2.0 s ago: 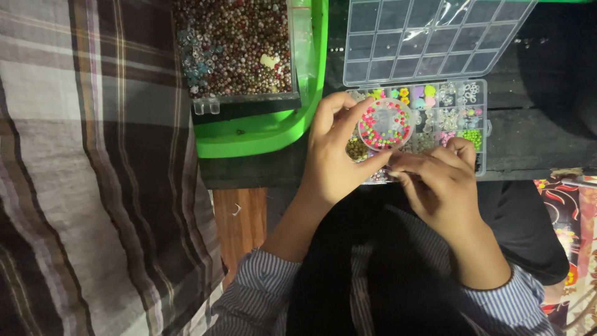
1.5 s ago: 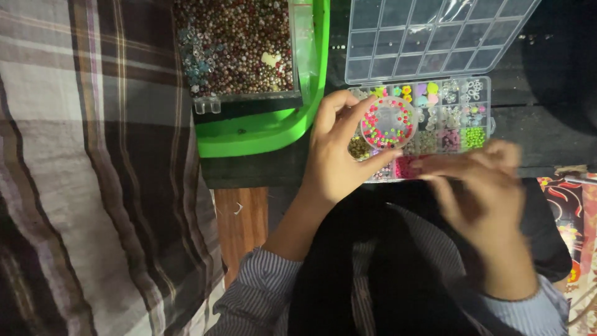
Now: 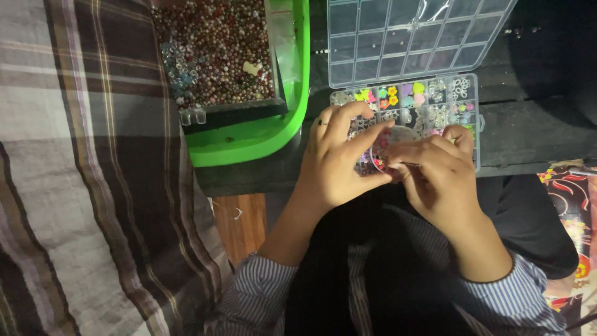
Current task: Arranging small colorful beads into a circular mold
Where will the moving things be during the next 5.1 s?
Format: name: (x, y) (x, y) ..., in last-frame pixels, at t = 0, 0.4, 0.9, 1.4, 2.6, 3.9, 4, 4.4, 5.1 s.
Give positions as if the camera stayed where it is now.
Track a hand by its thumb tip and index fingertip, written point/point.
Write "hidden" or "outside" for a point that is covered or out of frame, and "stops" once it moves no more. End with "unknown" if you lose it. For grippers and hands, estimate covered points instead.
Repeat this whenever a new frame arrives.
metal tweezers: (407, 164) (492, 173) (423, 169) (404, 165) (419, 175) (416, 163) (414, 162) (437, 166) (441, 176)
right hand: (392, 160)/(391, 162) (487, 175)/(492, 172) (403, 168)/(406, 169) (388, 164)/(390, 165) (405, 178)/(408, 177) (413, 176)/(414, 163) (407, 178)/(407, 162) (430, 176)/(433, 171) (422, 179)/(425, 176)

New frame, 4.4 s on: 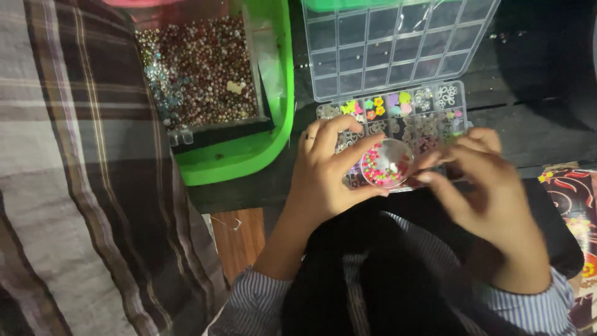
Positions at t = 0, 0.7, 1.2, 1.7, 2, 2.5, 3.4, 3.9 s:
small round clear dish of beads: (387, 163) (387, 164) (384, 163) (386, 164) (387, 164) (386, 160) (437, 126) (431, 126)
metal tweezers: (425, 171) (430, 181) (398, 185) (408, 195) (466, 181) (525, 142) (546, 109) (502, 104)
left hand: (386, 192)/(382, 141) (384, 192)/(382, 140) (385, 192)/(382, 140) (384, 194)/(383, 141) (383, 195)/(383, 142) (383, 190)/(382, 135) (412, 142)/(457, 103) (408, 147)/(442, 95)
right hand: (419, 181)/(421, 176) (411, 184)/(414, 181) (388, 188)/(386, 184) (395, 192)/(394, 193) (469, 176)/(475, 180) (514, 146)/(532, 137) (538, 118)/(549, 105) (495, 113)/(502, 107)

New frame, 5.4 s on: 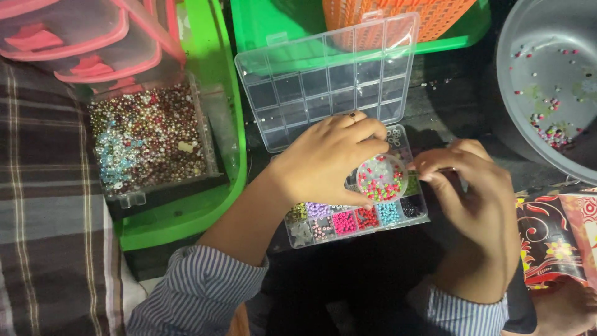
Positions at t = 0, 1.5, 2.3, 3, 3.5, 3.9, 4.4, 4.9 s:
small round clear dish of beads: (382, 177) (381, 179) (390, 184) (387, 173) (387, 176) (382, 184) (383, 189) (384, 189)
metal tweezers: (431, 170) (422, 165) (436, 159) (444, 159) (444, 170) (416, 177) (415, 180) (424, 171)
left hand: (369, 201)/(382, 150) (371, 201)/(380, 153) (378, 206)/(380, 162) (369, 204)/(387, 153) (372, 207)/(389, 155) (367, 213)/(381, 162) (368, 219)/(383, 165) (368, 208)/(380, 170)
right hand: (420, 179)/(422, 172) (414, 176)/(411, 164) (440, 162)/(437, 156) (432, 169)/(439, 153) (433, 172)/(443, 167) (402, 174)/(406, 176) (402, 179)/(404, 180) (415, 175)/(419, 170)

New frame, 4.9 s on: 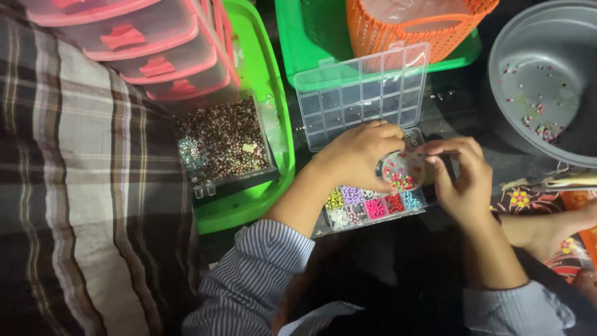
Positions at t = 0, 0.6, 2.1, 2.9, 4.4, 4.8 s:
small round clear dish of beads: (403, 171) (403, 167) (403, 153) stops
left hand: (389, 188)/(399, 154) (394, 193)/(395, 150) (390, 171)/(400, 131) (389, 171)/(397, 133) (390, 175)/(399, 136) (391, 176)/(398, 136)
right hand: (430, 158)/(432, 153) (416, 164)/(421, 153) (442, 167)/(441, 153) (433, 164)/(426, 156) stops

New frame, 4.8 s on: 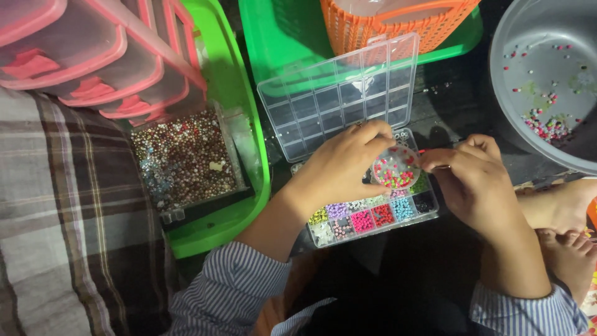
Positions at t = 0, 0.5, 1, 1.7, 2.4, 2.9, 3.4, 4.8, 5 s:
small round clear dish of beads: (396, 167) (396, 168) (396, 169) (396, 169) (398, 169) (396, 169) (398, 169) (385, 159) (385, 155)
metal tweezers: (437, 167) (432, 168) (452, 171) (435, 158) (442, 169) (432, 170) (443, 168) (420, 139) (408, 150)
left hand: (385, 188)/(391, 144) (386, 187)/(390, 145) (387, 189)/(390, 143) (385, 188)/(389, 146) (388, 191)/(389, 147) (386, 190)/(390, 144) (387, 190)/(391, 145) (372, 184)/(380, 135) (372, 184)/(378, 137)
right hand: (434, 173)/(427, 168) (430, 170)/(424, 164) (445, 185)/(444, 178) (434, 161)/(422, 155) (447, 176)/(436, 170) (429, 177)/(418, 173) (436, 175)/(435, 169) (411, 153)/(412, 144) (401, 166)/(399, 159)

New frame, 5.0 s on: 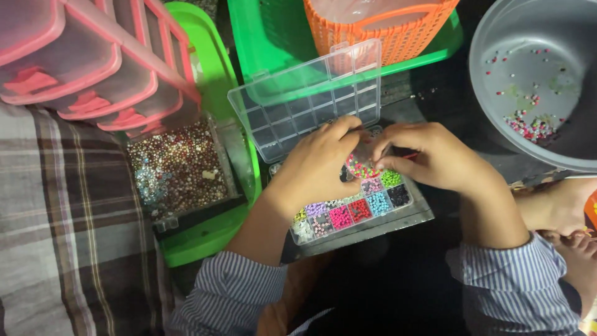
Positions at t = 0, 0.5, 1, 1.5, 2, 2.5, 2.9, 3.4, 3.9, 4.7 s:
metal tweezers: (385, 151) (387, 154) (402, 159) (385, 160) (395, 165) (380, 169) (398, 170) (386, 167) (385, 168) (411, 169)
right hand: (380, 167)/(377, 160) (381, 171)/(379, 165) (405, 173)/(400, 168) (382, 176)/(374, 171) (392, 180)/(389, 175) (381, 182)/(372, 178) (400, 180)/(395, 174) (384, 182)/(377, 175) (384, 184)/(378, 178) (415, 184)/(406, 178)

